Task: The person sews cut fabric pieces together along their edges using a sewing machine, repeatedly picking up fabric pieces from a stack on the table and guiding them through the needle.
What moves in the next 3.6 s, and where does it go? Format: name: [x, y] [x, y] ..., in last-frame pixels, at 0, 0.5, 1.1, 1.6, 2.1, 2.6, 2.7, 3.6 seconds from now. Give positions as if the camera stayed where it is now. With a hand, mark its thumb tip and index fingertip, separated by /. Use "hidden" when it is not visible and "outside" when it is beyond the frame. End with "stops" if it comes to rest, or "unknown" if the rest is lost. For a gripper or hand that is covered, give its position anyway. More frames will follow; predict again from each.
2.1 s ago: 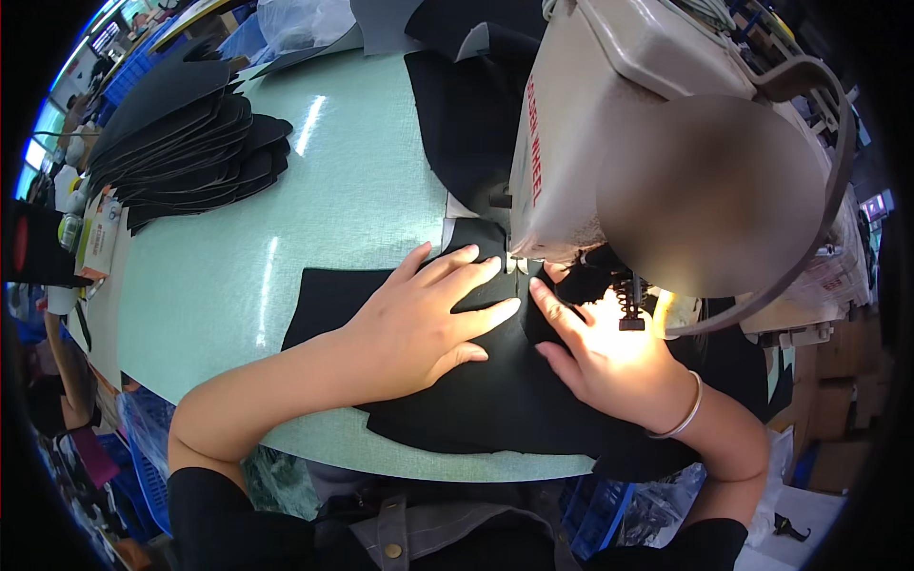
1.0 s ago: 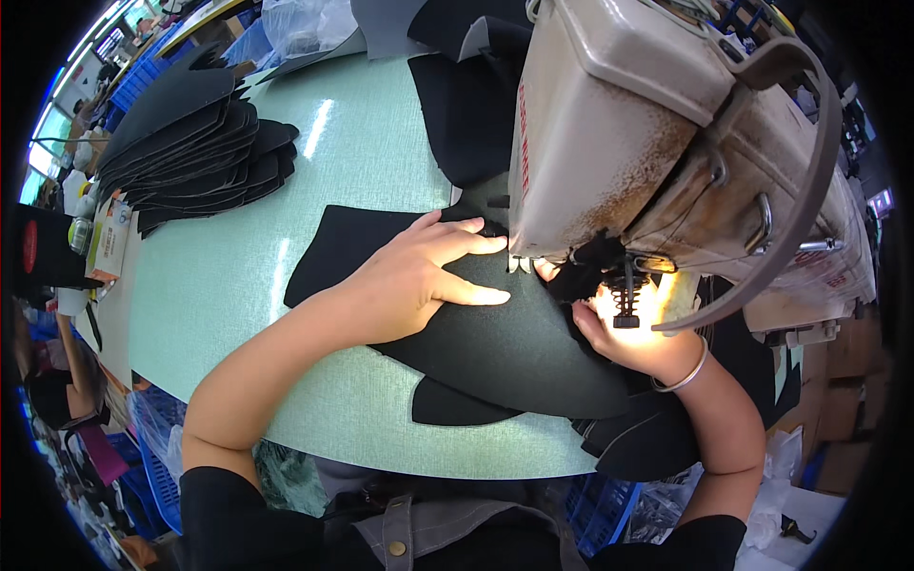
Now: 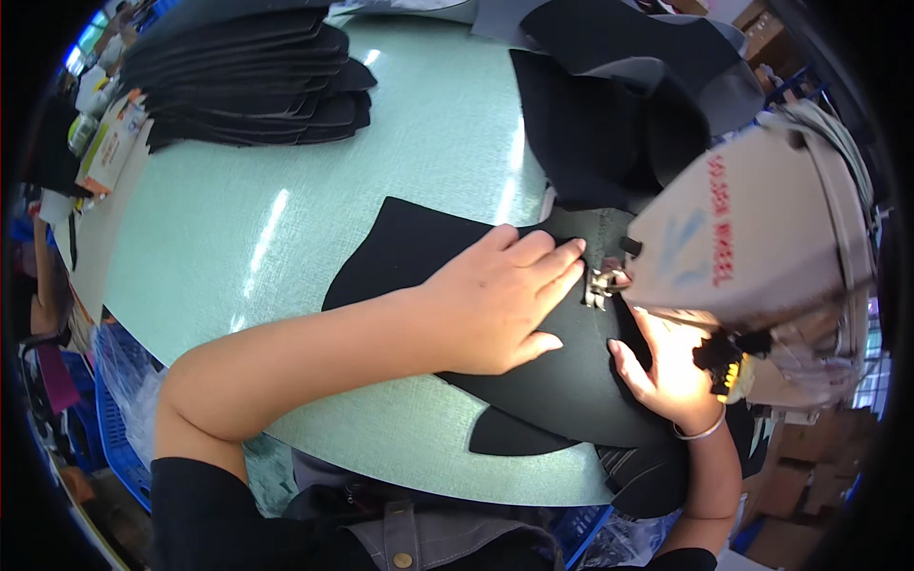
black two-panel fabric piece: [550, 357] [547, 362] [522, 342] [532, 318] [483, 264] [473, 255] [536, 345] [541, 336]
left hand: [546, 338]/[575, 265] [522, 337]/[578, 326] [491, 304]/[550, 329] [518, 285]/[568, 261] [541, 305]/[569, 257] [532, 294]/[564, 250] [532, 292]/[569, 249] [532, 316]/[559, 246]
right hand: [618, 352]/[630, 301] [621, 351]/[604, 310] [612, 349]/[600, 302] [627, 347]/[630, 313] [640, 349]/[630, 282] [642, 346]/[628, 284] [632, 338]/[624, 292] [613, 343]/[615, 331]

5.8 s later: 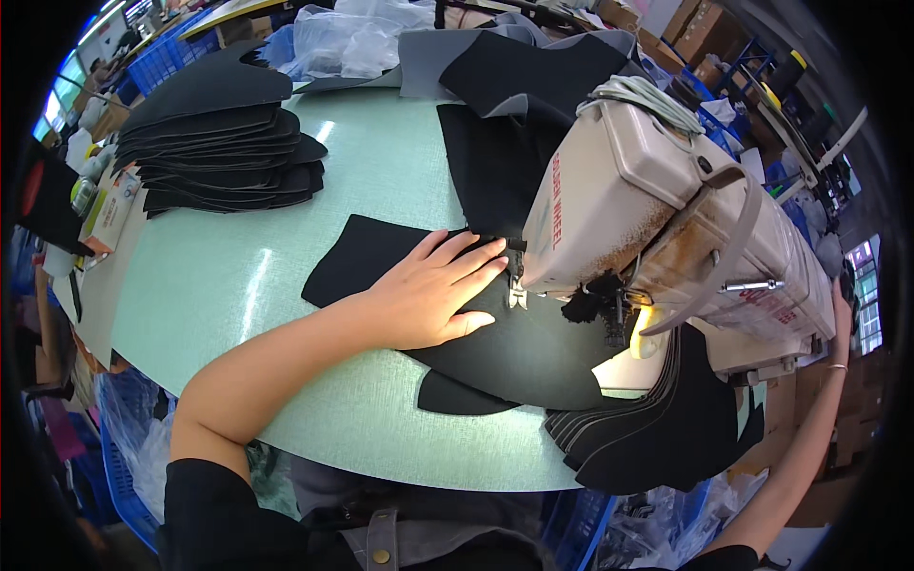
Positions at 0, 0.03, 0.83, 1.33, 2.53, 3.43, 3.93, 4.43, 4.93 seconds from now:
black two-panel fabric piece: [486, 335] [489, 336] [498, 337] [501, 329] [498, 352] [488, 354] [490, 311] [487, 309] [488, 263]
left hand: [488, 320]/[500, 261] [489, 319]/[501, 260] [498, 318]/[513, 257] [496, 345]/[515, 279] [481, 372]/[505, 304] [451, 329]/[505, 341] [473, 362]/[506, 331] stops
right hand: [840, 287]/[834, 287] [829, 280]/[824, 282] [805, 394]/[813, 373] [562, 349]/[555, 308] [547, 362]/[546, 309] [562, 362]/[551, 327] [551, 352]/[546, 309] [548, 357]/[557, 320] [551, 361]/[545, 309]

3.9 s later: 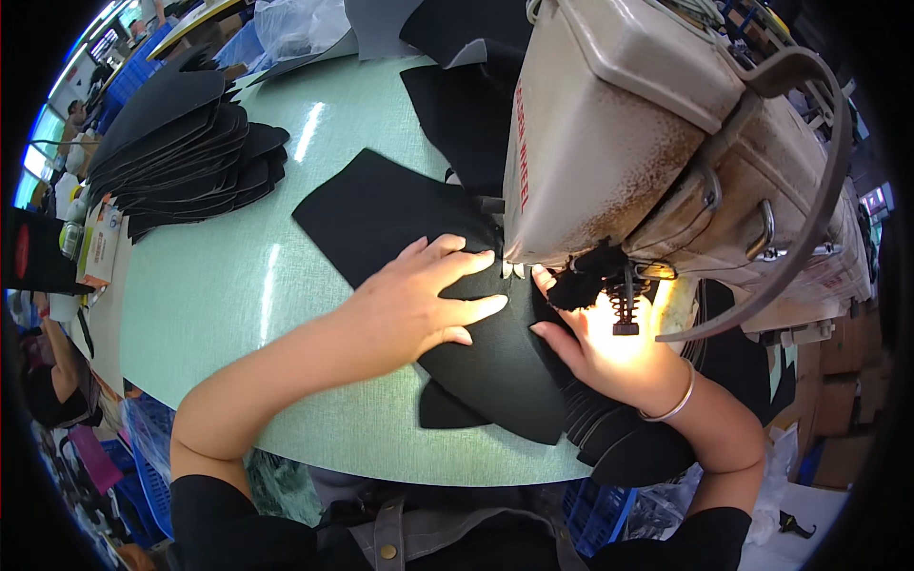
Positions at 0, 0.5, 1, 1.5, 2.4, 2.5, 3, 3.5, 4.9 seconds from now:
black two-panel fabric piece: [471, 285] [469, 283] [462, 231] [465, 222] [471, 219] [469, 208] [464, 183] [463, 167] [465, 143]
left hand: [461, 344]/[493, 307] [468, 343]/[499, 313] [467, 343]/[500, 305] [468, 340]/[500, 303] [474, 354]/[502, 310] [472, 350]/[505, 309] [453, 325]/[489, 318] [448, 295]/[482, 292] [460, 298]/[488, 267]
right hand: [548, 326]/[536, 277] [547, 331]/[552, 289] [550, 336]/[532, 278] [541, 330]/[535, 282] [558, 345]/[523, 304] [566, 337]/[527, 301] [569, 317]/[527, 301] [573, 310]/[556, 290] [558, 321]/[555, 297]

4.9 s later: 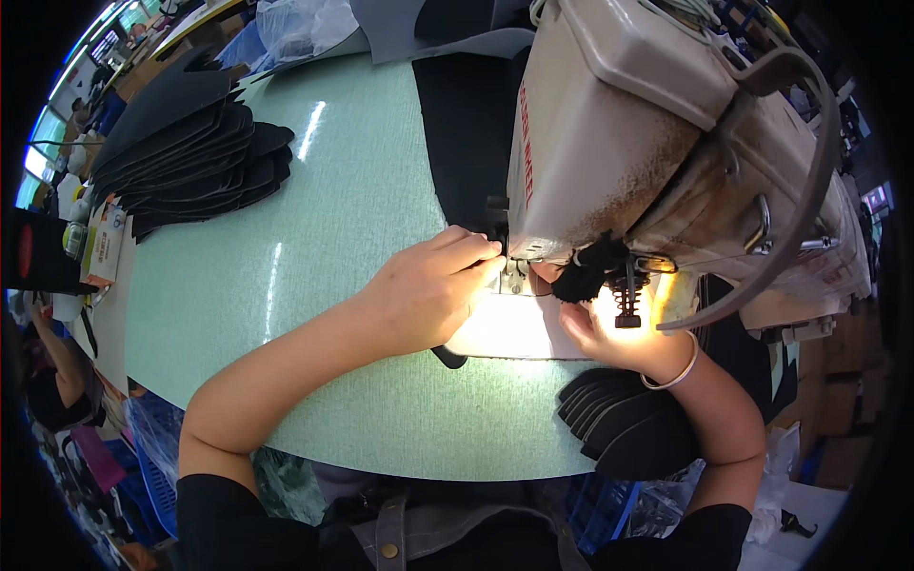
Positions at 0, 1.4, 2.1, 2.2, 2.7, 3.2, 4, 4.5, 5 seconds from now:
black two-panel fabric piece: [468, 143] [460, 119] stops
tall stack of black fabric pieces: [188, 148] [188, 148] [188, 148] [188, 148] [210, 144] [216, 142] [159, 241] [161, 249] [153, 253]
curved black fabric panel: hidden hidden hidden hidden [181, 93] [182, 97] [129, 207] [115, 213] [112, 190]
left hand: [464, 295]/[491, 264] [235, 55]/[243, 12] [96, 184]/[98, 186] [144, 207]/[146, 210] [163, 198]/[164, 199] [167, 201]/[157, 196] [93, 314]/[82, 307] [103, 279]/[94, 232] [77, 242]/[82, 230]
right hand: [560, 317]/[557, 294] [709, 360]/[717, 322] [403, 321]/[373, 233] [323, 226]/[322, 142] [274, 171]/[292, 139] [280, 178]/[305, 143] [234, 304]/[234, 256] [388, 447]/[335, 391] [662, 463]/[690, 396]

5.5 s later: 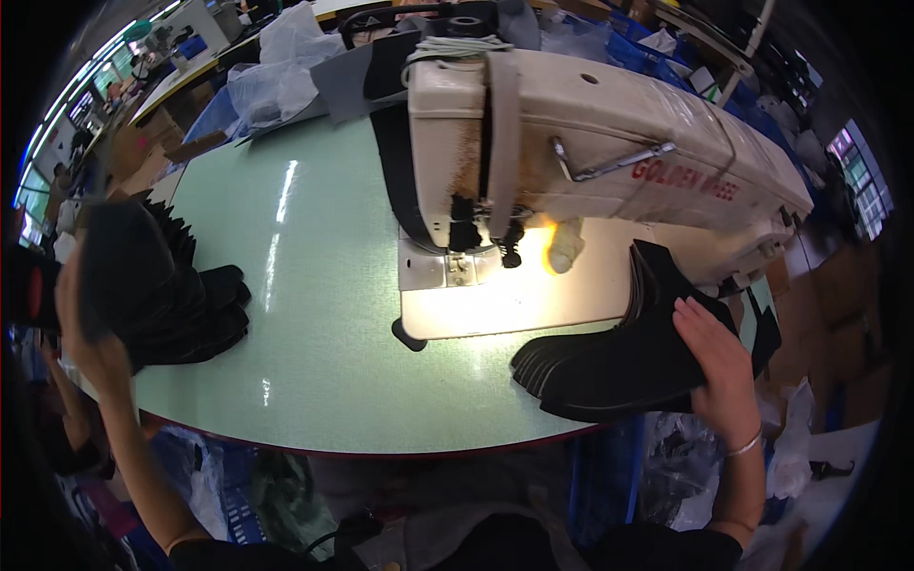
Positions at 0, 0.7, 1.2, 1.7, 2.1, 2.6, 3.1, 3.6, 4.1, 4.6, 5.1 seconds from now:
curved black fabric panel: [114, 271] [438, 404] [438, 401] [442, 395] [446, 394] [446, 393] [445, 392] [448, 381] [447, 373] [440, 354] [435, 340]
second curved black fabric panel: [643, 357] [521, 318] [547, 357] [548, 350] [538, 357] [536, 357] [536, 355] [542, 353] [541, 350] [525, 350] [512, 331]
left hand: [94, 287]/[82, 243] [468, 380]/[455, 311] [480, 398]/[475, 302] [473, 385]/[465, 300] [468, 384]/[464, 305] [470, 381]/[464, 303] [472, 379]/[465, 312] [469, 358]/[467, 287] [460, 353]/[468, 286] [442, 337]/[472, 309] [413, 314]/[466, 311]
right hand: [689, 364]/[679, 318] [531, 318]/[527, 288] [520, 328]/[544, 282] [540, 302]/[532, 296] [513, 317]/[486, 281] [514, 322]/[487, 288] [514, 315]/[487, 281] [536, 307]/[512, 275] [529, 302]/[517, 285] [506, 322]/[485, 271] [515, 312]/[491, 269]

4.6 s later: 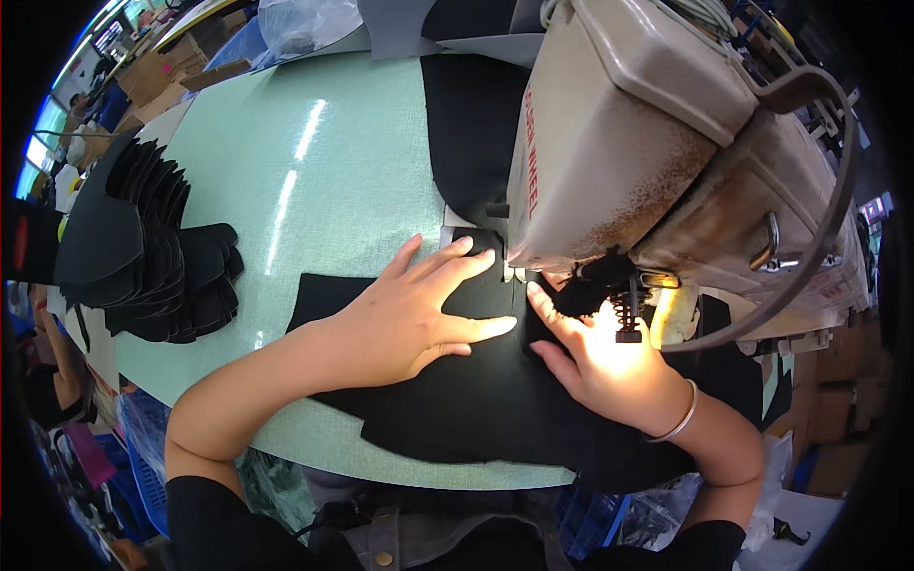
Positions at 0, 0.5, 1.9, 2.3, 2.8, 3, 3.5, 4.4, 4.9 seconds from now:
curved black fabric panel: [457, 374] [455, 358] [453, 262] [455, 233] [452, 244] [452, 237] [456, 223] [462, 189] [462, 176]
second curved black fabric panel: [560, 393] [548, 366] [546, 339] [540, 347] [534, 352] [536, 354] [532, 333] [530, 289] hidden
left hand: [463, 353]/[504, 326] [432, 321]/[496, 329] [451, 321]/[490, 306] [460, 344]/[488, 297] [441, 333]/[495, 331] [426, 329]/[486, 331] [451, 349]/[487, 343] [444, 297]/[475, 293] [458, 309]/[484, 278]
right hand: [541, 350]/[531, 289] [553, 338]/[538, 287] [570, 323]/[584, 323] [553, 334]/[563, 314] [558, 349]/[535, 311] [564, 342]/[524, 300] [562, 347]/[522, 329] [583, 324]/[560, 301] [578, 317]/[584, 321]

